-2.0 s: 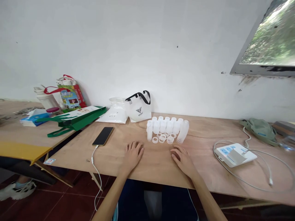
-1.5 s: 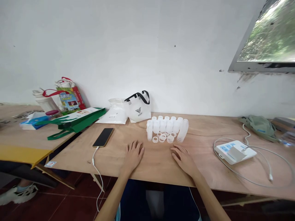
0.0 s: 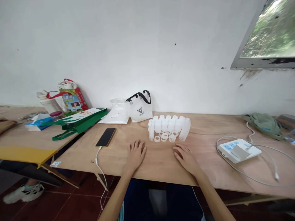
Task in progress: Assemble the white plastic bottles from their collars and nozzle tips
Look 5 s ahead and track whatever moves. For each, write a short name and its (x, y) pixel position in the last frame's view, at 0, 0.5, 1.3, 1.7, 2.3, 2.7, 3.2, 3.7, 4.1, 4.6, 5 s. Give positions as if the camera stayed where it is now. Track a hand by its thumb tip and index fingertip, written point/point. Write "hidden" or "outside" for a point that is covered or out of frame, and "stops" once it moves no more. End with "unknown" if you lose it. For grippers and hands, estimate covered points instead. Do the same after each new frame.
left hand: (144, 148)/(144, 143) (144, 148)/(144, 143) (144, 148)/(144, 143) (144, 148)/(144, 143) (144, 148)/(144, 143) (145, 148)/(144, 143) (144, 148)/(144, 143) (144, 148)/(144, 143) (144, 148)/(144, 144) (154, 150)/(153, 146) (167, 149)/(165, 135)

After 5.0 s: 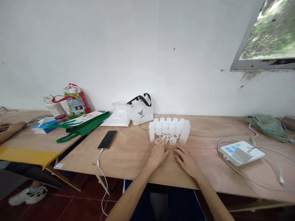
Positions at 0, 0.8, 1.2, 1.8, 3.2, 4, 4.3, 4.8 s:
white plastic collar ring: (165, 140) (164, 149) (165, 153) (167, 161) (167, 162) (167, 162) (167, 161) (165, 159)
white plastic collar ring: (158, 141) (157, 146) (159, 149) (163, 153) (163, 155) (163, 154) (163, 153) (163, 150)
white plastic bottle: hidden hidden hidden hidden hidden (192, 159) (177, 157) (175, 157)
white plastic bottle: hidden hidden hidden hidden hidden (189, 147) (175, 146) (171, 146)
left hand: (167, 151)/(166, 138) (166, 153)/(163, 150) (166, 147)/(165, 144) (170, 169)/(168, 162) (169, 168)/(168, 164) (168, 168)/(168, 164) (168, 167)/(168, 164) (167, 165)/(166, 160)
right hand: (176, 155)/(173, 152) (176, 155)/(173, 152) (176, 155)/(173, 152) (197, 144)/(196, 138) unknown

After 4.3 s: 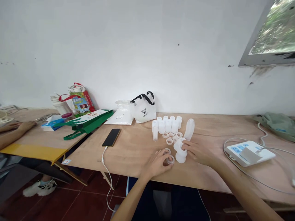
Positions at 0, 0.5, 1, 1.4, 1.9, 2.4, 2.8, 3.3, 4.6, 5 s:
left hand: (172, 166)/(171, 163) (170, 163)/(169, 159) (158, 154)/(159, 150) (159, 154)/(159, 149) (158, 154)/(160, 149) (154, 146)/(152, 142) (158, 131)/(154, 126) (156, 129)/(154, 125) (157, 151)/(158, 146) (156, 150)/(158, 146)
right hand: (189, 151)/(185, 154) (187, 150)/(180, 151) (188, 152)/(183, 152) (186, 153)/(182, 152) (185, 154)/(181, 151) (186, 154)/(181, 151) (185, 154)/(181, 152) (186, 154)/(181, 151) stops

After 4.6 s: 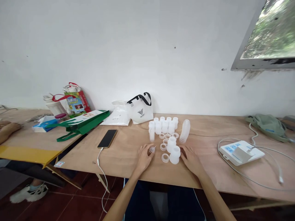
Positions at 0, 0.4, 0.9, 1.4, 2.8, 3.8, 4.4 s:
clear nozzle tip: (152, 149) (151, 149) (151, 150) (151, 150) (155, 156) stops
clear plastic cap: hidden hidden hidden hidden (202, 128) (183, 158) (182, 159)
clear plastic cap: hidden hidden hidden hidden (197, 129) (182, 148) (181, 148)
left hand: (153, 152)/(155, 147) (153, 151)/(155, 147) (152, 150)/(155, 145) (153, 149)/(155, 146) (169, 167)/(170, 166) (174, 169)/(176, 160) (150, 152)/(152, 151)
right hand: (181, 153)/(178, 149) (181, 153)/(178, 150) (181, 153)/(178, 151) (182, 152)/(179, 148) (191, 131)/(199, 128) (181, 161)/(184, 154) (186, 152)/(183, 147)

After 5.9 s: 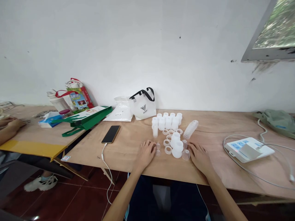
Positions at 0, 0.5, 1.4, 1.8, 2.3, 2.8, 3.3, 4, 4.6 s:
white plastic collar ring: (168, 150) (168, 150) (168, 150) (168, 150) (163, 154) (166, 150) (165, 150) (164, 150) (166, 153)
clear nozzle tip: (158, 152) (158, 152) (159, 153) (160, 151) (157, 149) (161, 152) (164, 150) (163, 150) (165, 153)
left hand: (155, 147)/(156, 147) (154, 148)/(155, 148) (160, 159)/(162, 157) (158, 155)/(163, 156) (158, 148)/(157, 149) (163, 151)/(164, 152) (163, 149)/(162, 149) (165, 149)/(164, 149) (166, 150)/(166, 150)
right hand: (190, 149)/(186, 145) (190, 149)/(186, 145) (179, 158)/(174, 155) (172, 155)/(169, 149) (164, 156)/(164, 157) (168, 151)/(168, 150) (168, 150)/(165, 147) (166, 153)/(163, 146) (166, 153)/(164, 146)

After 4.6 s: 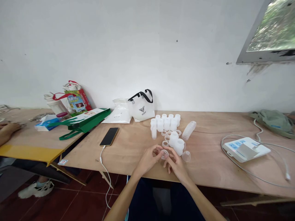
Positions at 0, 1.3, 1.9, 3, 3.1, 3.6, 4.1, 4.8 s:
white plastic collar ring: (165, 154) (165, 153) (166, 154) (166, 155) (166, 155) (167, 155) (167, 155) (162, 148)
clear nozzle tip: (164, 155) (164, 154) (165, 154) (166, 156) (166, 156) (166, 156) (166, 156) (162, 147)
left hand: (165, 152)/(165, 151) (166, 153)/(165, 152) (166, 153)/(165, 153) (167, 152)/(166, 154) (167, 152)/(166, 154) (167, 152)/(166, 154) (168, 153)/(166, 154) (162, 145)/(161, 145)
right hand: (165, 154)/(163, 148) (165, 153)/(165, 150) (167, 153)/(166, 153) (167, 152)/(166, 154) (167, 152)/(166, 155) (167, 152)/(166, 153) (167, 153)/(167, 152) (180, 146)/(186, 141)

